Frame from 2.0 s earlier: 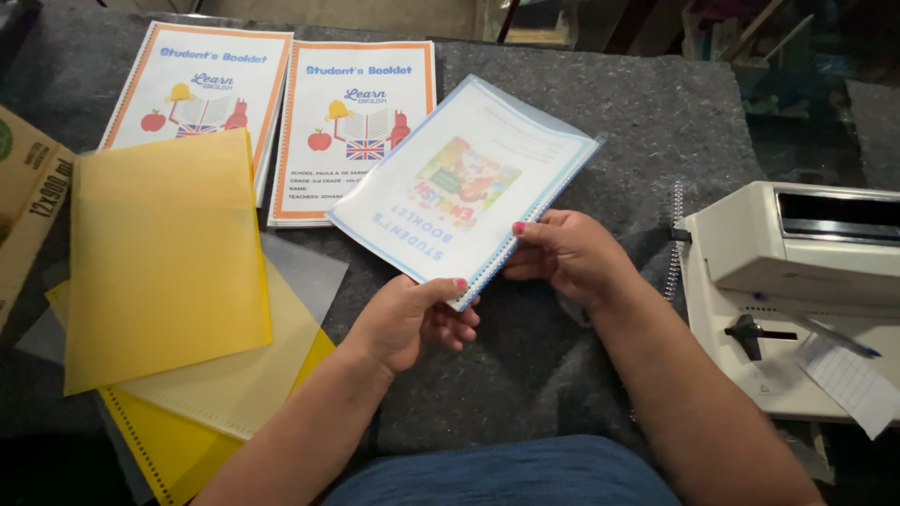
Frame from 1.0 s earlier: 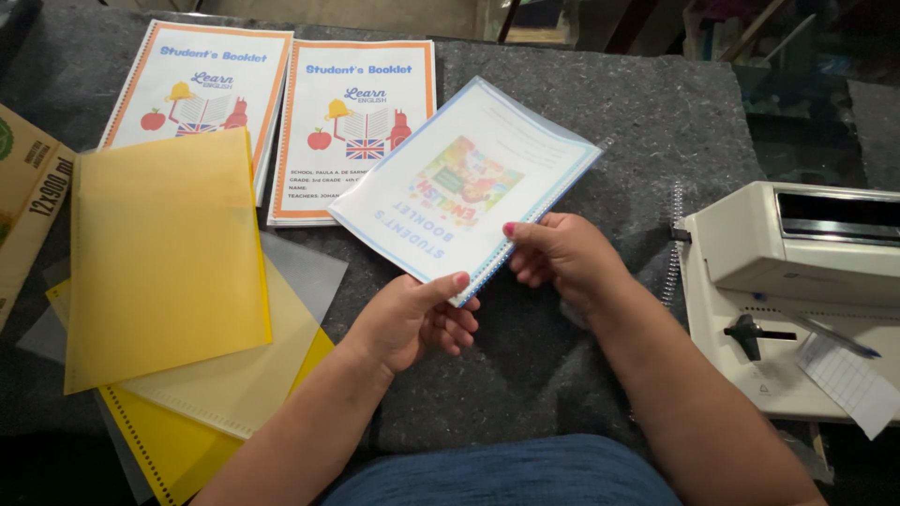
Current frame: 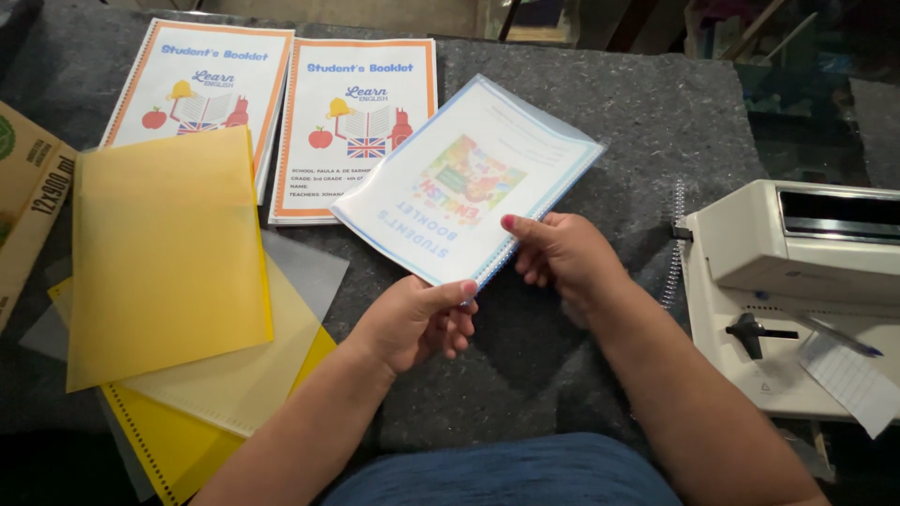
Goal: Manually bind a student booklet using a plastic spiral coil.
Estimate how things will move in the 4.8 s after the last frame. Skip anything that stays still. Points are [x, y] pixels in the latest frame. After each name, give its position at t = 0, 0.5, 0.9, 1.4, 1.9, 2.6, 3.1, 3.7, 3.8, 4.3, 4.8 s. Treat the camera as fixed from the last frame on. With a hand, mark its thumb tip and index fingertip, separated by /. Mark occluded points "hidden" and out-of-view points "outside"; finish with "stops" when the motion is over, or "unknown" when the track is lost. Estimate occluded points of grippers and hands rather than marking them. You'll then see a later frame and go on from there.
blue-bordered spiral-bound student booklet: [468, 186] [468, 182] [468, 181] [471, 180] [469, 180] [468, 179] [467, 181] [470, 181] [469, 181] [446, 191] [435, 203]
left hand: [472, 285]/[473, 310] [461, 270]/[479, 310] [461, 279]/[473, 306] [460, 266]/[474, 314] [472, 325]/[448, 306] [475, 297]/[466, 290] [471, 299]/[461, 292] [464, 295]/[456, 293] [465, 296]/[457, 294] [383, 297]/[376, 285] [361, 321]/[358, 313]
right hand: [506, 220]/[523, 243] [497, 235]/[515, 255] [491, 235]/[505, 261] [494, 233]/[514, 257] [494, 230]/[515, 257] [490, 235]/[512, 259] [488, 238]/[506, 261] [486, 240]/[504, 264] [486, 237]/[503, 263] [557, 192]/[546, 201] [538, 194]/[532, 222]

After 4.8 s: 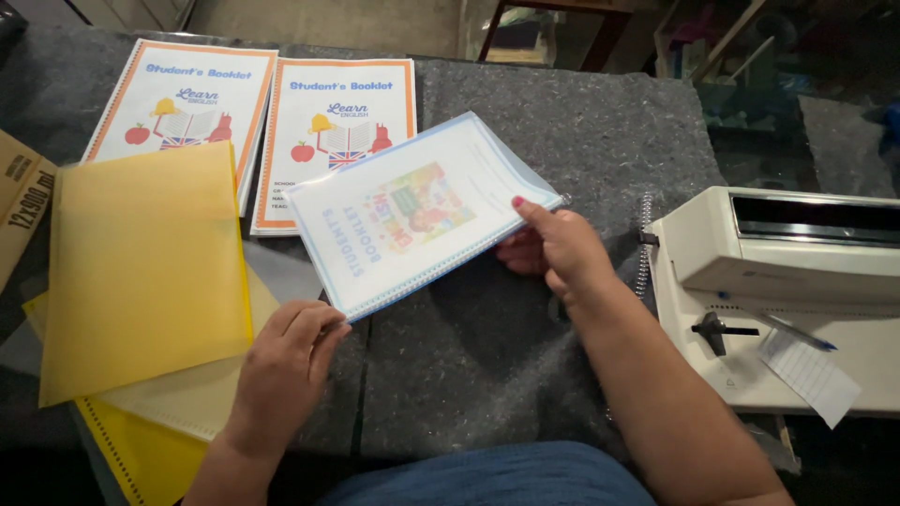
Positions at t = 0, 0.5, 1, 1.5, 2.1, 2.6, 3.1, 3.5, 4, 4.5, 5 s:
blue-bordered spiral-bound student booklet: [415, 209] [411, 210] [406, 210] [411, 214] [427, 231] [425, 231] [425, 227] [427, 228] [431, 229] [434, 232] [435, 236]
left hand: [342, 327]/[339, 319] [335, 329]/[332, 322] [327, 325]/[323, 322] [336, 298]/[328, 286] [351, 307]/[331, 286] [334, 294]/[337, 299] [308, 304]/[314, 311] [316, 301]/[329, 299] [327, 304]/[330, 299] [424, 337]/[428, 314] [427, 321]/[435, 315]
right hand: [516, 200]/[511, 228] [523, 193]/[523, 220] [533, 187]/[520, 210] [543, 208]/[539, 206] [537, 280]/[538, 264] [537, 267]/[543, 265] [551, 262]/[546, 256] [544, 280]/[545, 259] [546, 280]/[552, 258] [490, 316]/[483, 304] [493, 309]/[486, 314]

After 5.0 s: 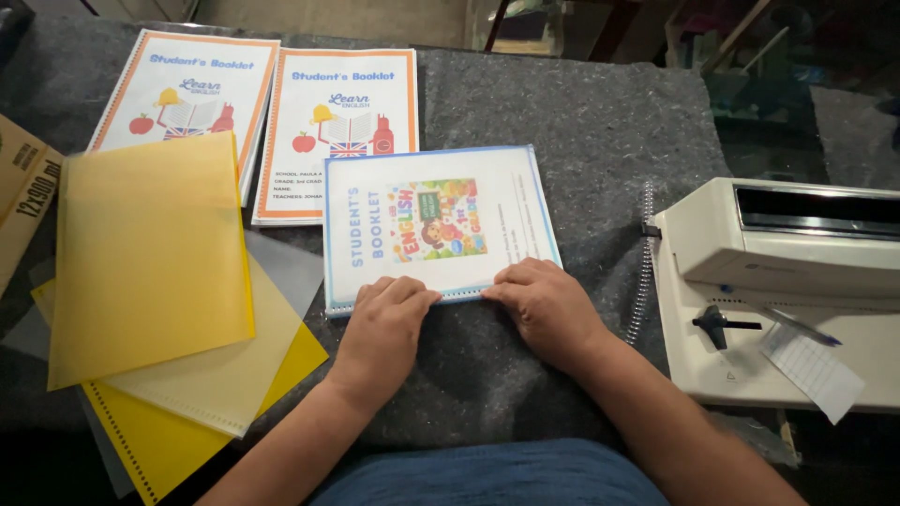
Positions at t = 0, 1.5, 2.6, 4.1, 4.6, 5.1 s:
blue-bordered spiral-bound student booklet: [437, 224] [436, 213] [428, 243] [460, 160] [451, 162] [464, 156]
left hand: [429, 307]/[437, 302] [341, 246]/[335, 213] [316, 261]/[301, 221] [424, 237]/[405, 223] [421, 231]/[401, 207] [412, 215]/[404, 195]
right hand: [494, 296]/[488, 302] [484, 306]/[481, 291] [517, 272]/[521, 259] [553, 232]/[548, 226] [534, 264]/[532, 245] [524, 263]/[520, 243]

